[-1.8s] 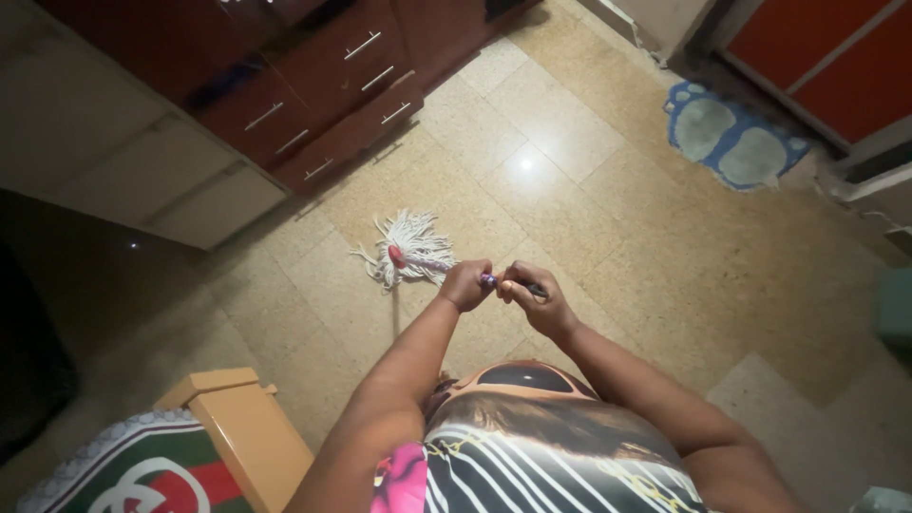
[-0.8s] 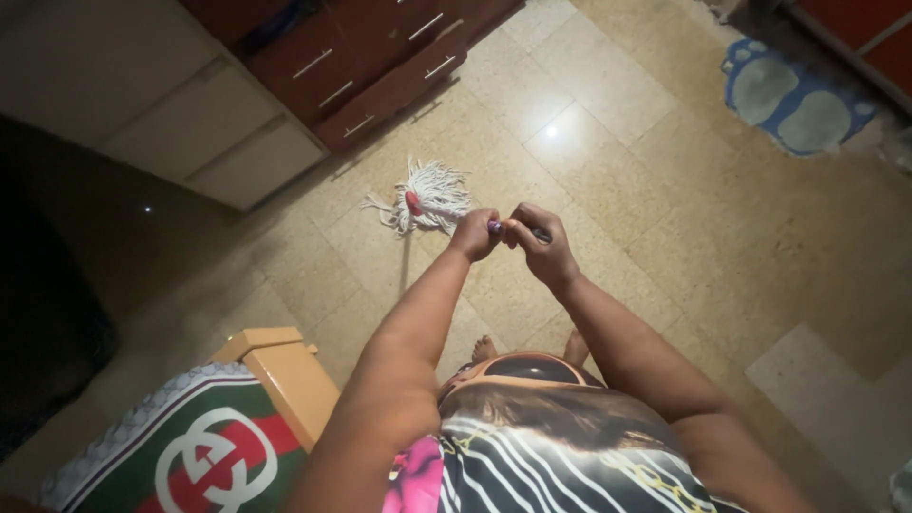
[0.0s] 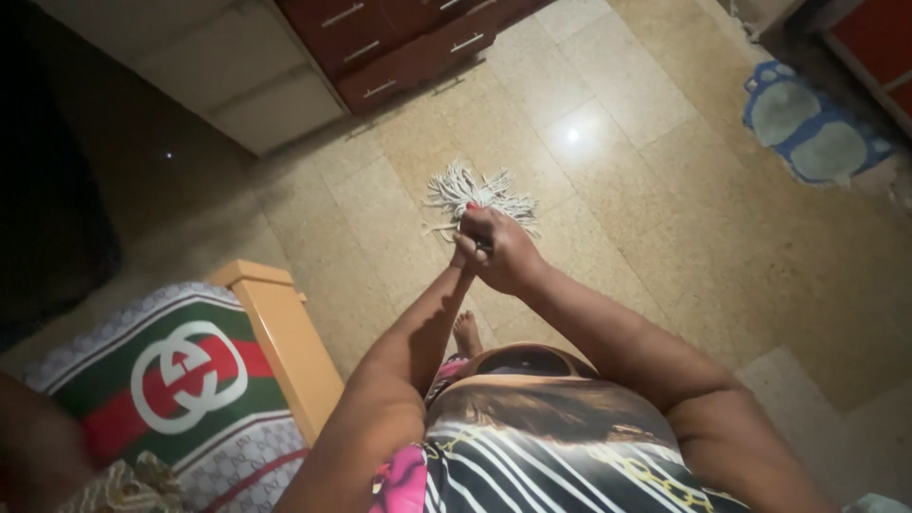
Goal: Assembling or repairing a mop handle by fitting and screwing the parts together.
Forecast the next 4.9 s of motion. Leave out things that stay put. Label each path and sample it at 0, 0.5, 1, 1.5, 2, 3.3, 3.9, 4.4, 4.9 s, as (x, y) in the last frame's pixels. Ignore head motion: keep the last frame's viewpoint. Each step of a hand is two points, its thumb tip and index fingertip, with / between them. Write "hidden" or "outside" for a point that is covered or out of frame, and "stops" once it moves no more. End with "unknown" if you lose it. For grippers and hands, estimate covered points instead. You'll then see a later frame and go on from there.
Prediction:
white string mop with red cap and long handle: (473, 204) (461, 239) (434, 213) (428, 160) (437, 167) (467, 241) (491, 197) (499, 200) (493, 240)
left hand: (521, 219)/(521, 210) (485, 258)/(487, 248) (474, 212)/(477, 207) (488, 138)/(490, 140) (494, 150)/(496, 154) (529, 192)/(533, 191) (572, 173)/(568, 163) (578, 175)/(574, 170) (584, 202)/(576, 202)
right hand: (458, 240)/(466, 235) (424, 302)/(438, 297) (411, 250)/(422, 240) (432, 141)/(450, 151) (455, 116)/(469, 131) (499, 173)/(511, 190) (558, 141)/(565, 158) (567, 128)/(575, 150) (583, 149)/(589, 171)

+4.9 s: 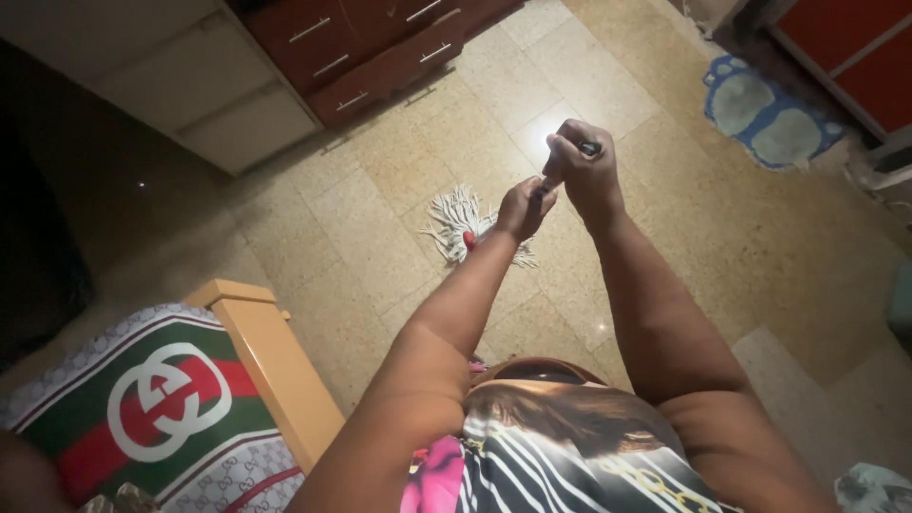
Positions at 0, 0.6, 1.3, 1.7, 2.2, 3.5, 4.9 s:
white string mop with red cap and long handle: (472, 235) (477, 266) (500, 187) (499, 150) (506, 165) (551, 256) (512, 198)
left hand: (556, 192)/(549, 193) (555, 205)/(551, 200) (573, 171)/(569, 158) (567, 153)/(566, 152) (574, 154)/(569, 155) (620, 209)/(612, 204) (607, 211)/(606, 208)
right hand: (551, 137)/(558, 159) (560, 156)/(569, 176) (569, 136)/(575, 151) (564, 120)/(570, 140) (584, 104)/(586, 123) (623, 187)/(632, 209) (646, 164)/(638, 187)

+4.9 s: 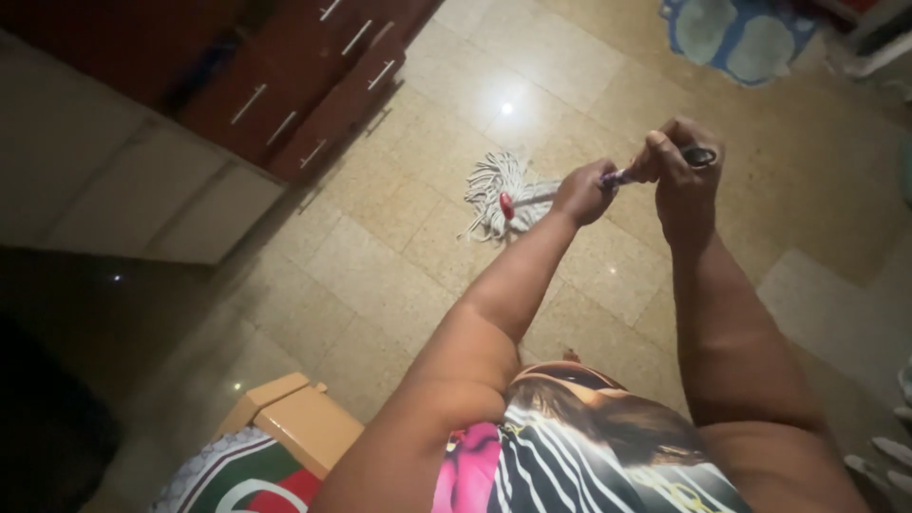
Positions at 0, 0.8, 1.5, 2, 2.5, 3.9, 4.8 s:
white string mop with red cap and long handle: (524, 201) (457, 243) (591, 136) (615, 119) (611, 155) (405, 243) (418, 95)
left hand: (615, 179)/(613, 176) (536, 188)/(530, 187) (634, 143)/(631, 136) (667, 122)/(656, 125) (697, 135)/(681, 138) (460, 174)/(454, 184) (453, 112)/(465, 114)
right hand: (654, 132)/(653, 155) (547, 145)/(555, 164) (648, 139)/(652, 143) (720, 90)/(717, 108) (800, 67)/(801, 92) (433, 152)/(448, 162) (428, 122)/(436, 122)

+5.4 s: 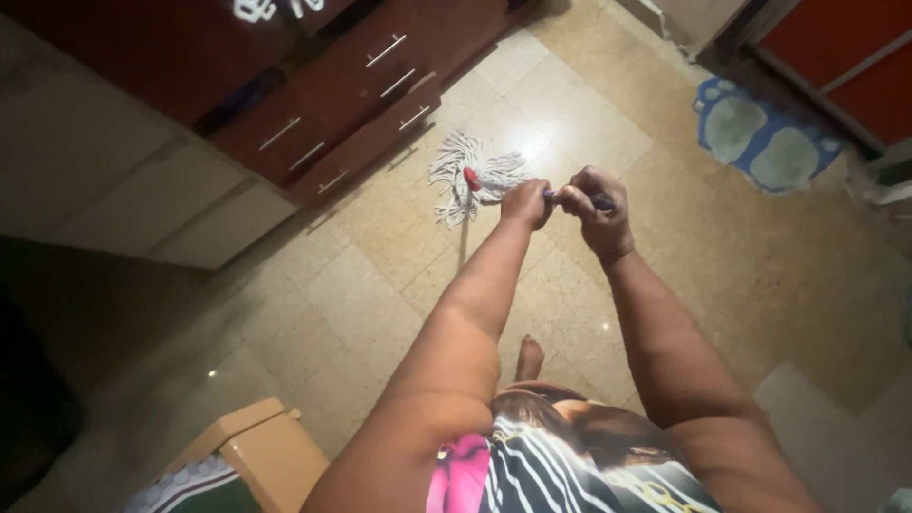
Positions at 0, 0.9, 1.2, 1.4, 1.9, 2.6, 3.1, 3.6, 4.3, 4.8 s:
white string mop with red cap and long handle: (484, 181) (361, 285) (358, 319) (377, 321) (473, 312) (626, 261) (613, 275) (557, 319) (498, 388) (520, 393)
left hand: (553, 195)/(547, 197) (432, 264)/(432, 264) (441, 276)/(433, 285) (458, 284)/(454, 296) (544, 292)/(538, 294) (667, 272)/(669, 264) (674, 267)/(665, 268) (633, 295)/(621, 292) (582, 333)/(566, 339) (604, 346)/(589, 349)
right hand: (563, 187)/(569, 199) (391, 283)/(414, 284) (406, 287)/(423, 294) (441, 300)/(453, 309) (549, 325)/(558, 336) (703, 303)/(708, 310) (736, 278)/(731, 289) (669, 297)/(671, 311) (589, 338)/(598, 355) (645, 365)/(649, 384)

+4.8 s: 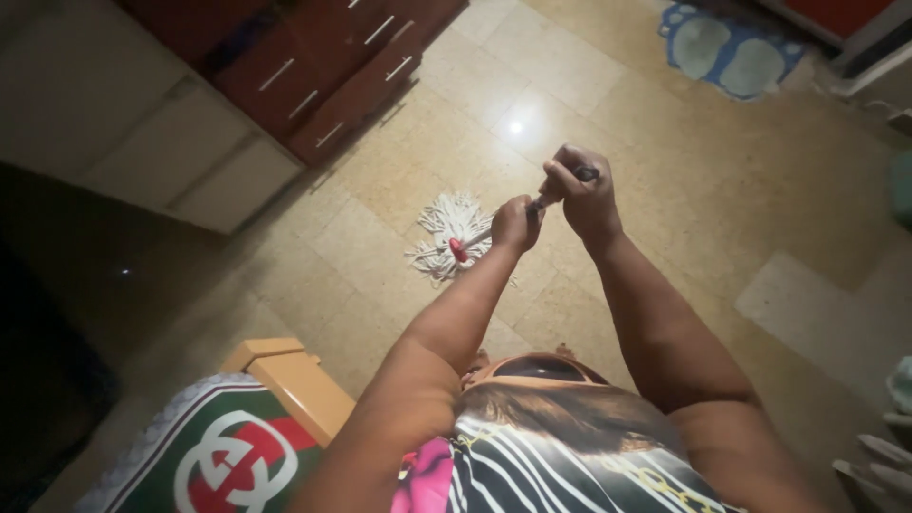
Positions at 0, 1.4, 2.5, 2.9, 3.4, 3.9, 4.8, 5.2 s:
white string mop with red cap and long handle: (467, 244) (642, 187) (537, 253) (516, 278) (519, 320) (639, 309) (760, 256) (732, 277)
left hand: (543, 206)/(533, 214) (694, 189)/(683, 192) (581, 241)/(578, 241) (563, 257)/(560, 257) (593, 284)/(583, 285) (708, 292)/(697, 292) (793, 289)/(786, 284) (801, 294)/(778, 293)
right hand: (547, 162)/(554, 180) (749, 161)/(748, 176) (582, 212)/(597, 226) (551, 242)/(568, 255) (611, 267)/(617, 285) (775, 297)/(773, 314) (872, 301)/(881, 316) (891, 299)/(885, 310)

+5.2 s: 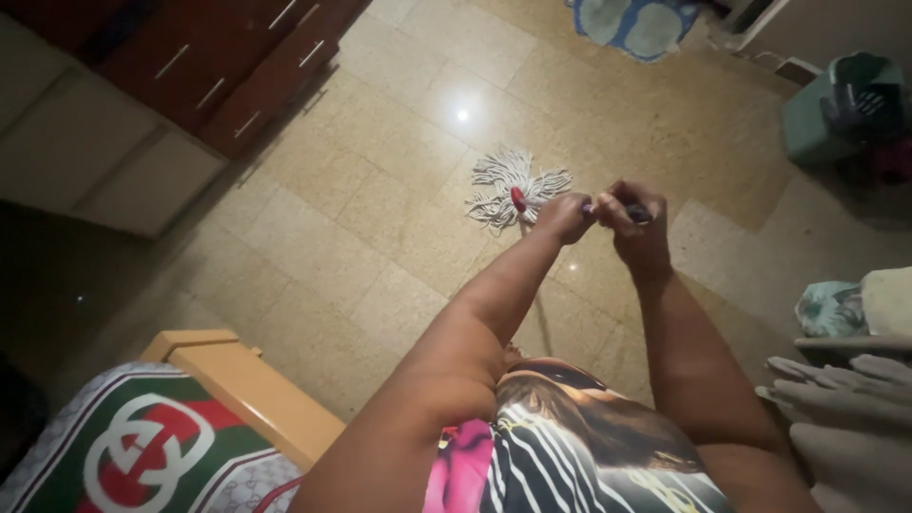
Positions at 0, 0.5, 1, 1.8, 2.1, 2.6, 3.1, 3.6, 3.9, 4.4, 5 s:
white string mop with red cap and long handle: (524, 201) (445, 236) (403, 262) (382, 279) (416, 263) (479, 219) (492, 203) (450, 248) (409, 278) (351, 336) (353, 351)
left hand: (600, 210)/(588, 214) (525, 220)/(517, 221) (482, 235)/(475, 236) (459, 240)/(461, 232) (500, 231)/(500, 221) (553, 207)/(551, 199) (562, 195)/(557, 193) (536, 218)/(530, 222) (495, 237)/(489, 241) (444, 281)/(440, 283) (448, 298)/(441, 300)
right hand: (605, 195)/(605, 206) (503, 195)/(511, 209) (434, 205)/(447, 217) (416, 213)/(426, 229) (482, 197)/(488, 212) (554, 183)/(558, 200) (566, 167)/(567, 186) (540, 170)/(545, 189) (475, 199)/(481, 215) (400, 250)/(411, 265) (415, 278)/(420, 295)

